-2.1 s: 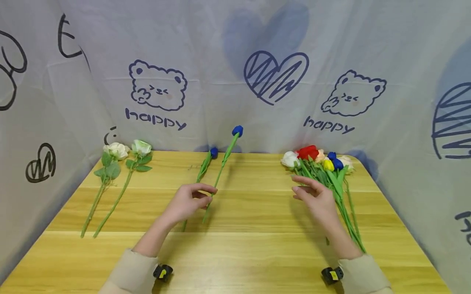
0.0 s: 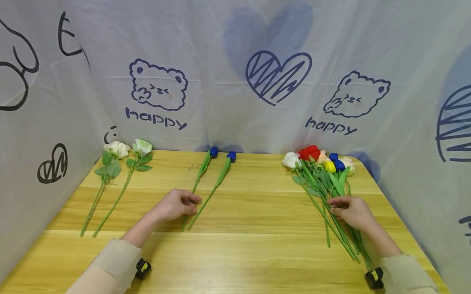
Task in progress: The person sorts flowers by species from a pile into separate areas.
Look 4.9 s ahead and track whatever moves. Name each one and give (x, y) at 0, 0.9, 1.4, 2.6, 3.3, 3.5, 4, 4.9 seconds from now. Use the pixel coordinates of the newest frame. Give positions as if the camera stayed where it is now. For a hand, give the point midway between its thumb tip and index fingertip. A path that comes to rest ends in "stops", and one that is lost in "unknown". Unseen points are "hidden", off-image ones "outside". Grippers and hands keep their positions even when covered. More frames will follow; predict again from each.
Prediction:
red rose: (324, 190) (316, 169) (275, 163) (257, 164) (243, 163) (231, 163) (191, 162) (130, 173)
left hand: (200, 203) (215, 180) (245, 182) (248, 193) (236, 188) (225, 187) (187, 189) (124, 199)
right hand: (322, 203) (310, 177) (272, 170) (254, 172) (261, 169) (274, 169) (307, 181) (317, 203)

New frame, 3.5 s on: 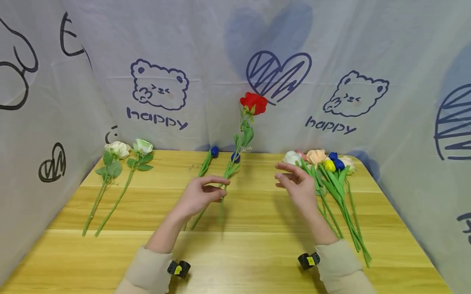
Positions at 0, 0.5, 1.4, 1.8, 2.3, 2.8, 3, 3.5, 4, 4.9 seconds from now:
red rose: (235, 158) (196, 158) (135, 169) (115, 171) (110, 177) (116, 179) (117, 179) (120, 182) stops
pink tulip: (311, 176) (311, 176) (311, 176) (311, 176) (311, 176) (316, 186) (317, 186) (320, 181) (313, 164) (272, 156)
left hand: (226, 186) (188, 188) (126, 198) (108, 201) (108, 204) (111, 203) (112, 204) (115, 199) (156, 173) (252, 192)
right hand: (274, 168) (307, 180) (317, 202) (318, 202) (317, 203) (318, 201) (318, 202) (320, 194) (305, 182) (263, 171)

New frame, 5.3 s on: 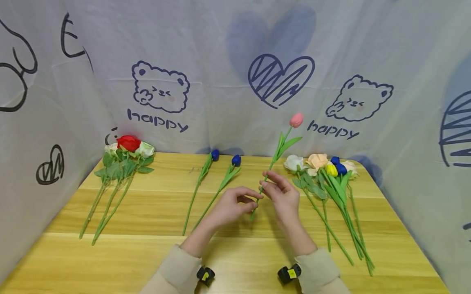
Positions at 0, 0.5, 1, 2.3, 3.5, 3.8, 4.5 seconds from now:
pink tulip: (273, 163) (271, 165) (269, 164) (206, 180) (209, 187) stops
white rose: (316, 208) (316, 208) (316, 208) (316, 208) (315, 208) (315, 207) (310, 182)
left hand: (256, 198) (255, 199) (253, 197) (193, 204) (197, 212) (196, 212) (203, 194)
right hand: (262, 175) (260, 176) (263, 173) (309, 203) (308, 210) (308, 209) (302, 184)

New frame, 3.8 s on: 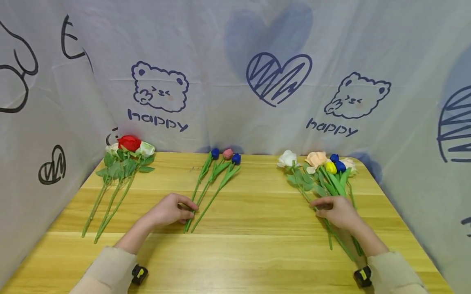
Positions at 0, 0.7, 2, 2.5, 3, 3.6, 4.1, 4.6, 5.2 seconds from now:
white rose: (313, 203) (307, 179) (268, 171) (269, 169) (268, 163) (237, 160) (196, 162) (154, 166) (124, 174)
left hand: (197, 210) (203, 192) (253, 197) (253, 198) (251, 195) (226, 193) (189, 193) (151, 195) (123, 198)
right hand: (307, 206) (301, 182) (262, 172) (261, 171) (261, 170) (286, 175) (312, 188) (315, 205) (315, 213)

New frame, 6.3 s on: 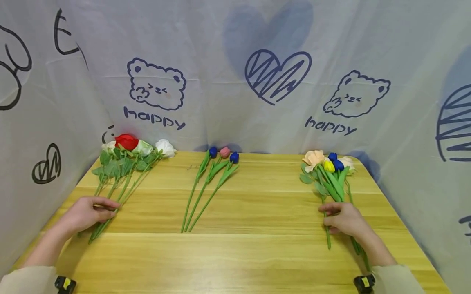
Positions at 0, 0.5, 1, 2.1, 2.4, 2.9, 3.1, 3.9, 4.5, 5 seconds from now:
peach rose with bud: (322, 193) (323, 194) (323, 181) (294, 151) (286, 150) (279, 150) (277, 152) (270, 152) (225, 152) (183, 155)
left hand: (123, 207) (123, 205) (137, 183) (243, 180) (250, 187) (251, 192) (251, 193) (246, 193) (211, 192) (168, 195)
right hand: (315, 212) (315, 210) (311, 197) (268, 172) (262, 171) (258, 173) (257, 174) (260, 174) (290, 175) (328, 185)

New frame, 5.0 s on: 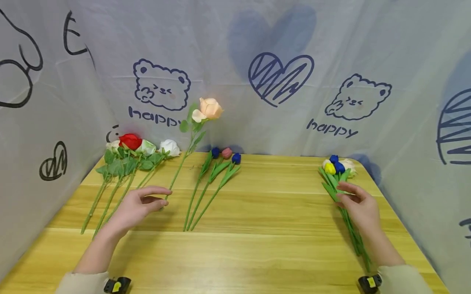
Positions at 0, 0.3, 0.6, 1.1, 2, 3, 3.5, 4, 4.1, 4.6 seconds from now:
peach rose with bud: (188, 154) (161, 161) (137, 167) (126, 180) stops
cream rose: (350, 176) (350, 176) (350, 176) (350, 176) (360, 210) (354, 194) (303, 191) (267, 185) (261, 185) (255, 183)
left hand: (171, 194) (146, 201) (124, 204) (115, 210) (115, 210) (149, 174) (208, 173) (242, 186) (243, 189) (247, 199)
right hand: (329, 186) (345, 193) (349, 198) (347, 205) (348, 204) (339, 180) (296, 174) (264, 173) (259, 172) (253, 173)

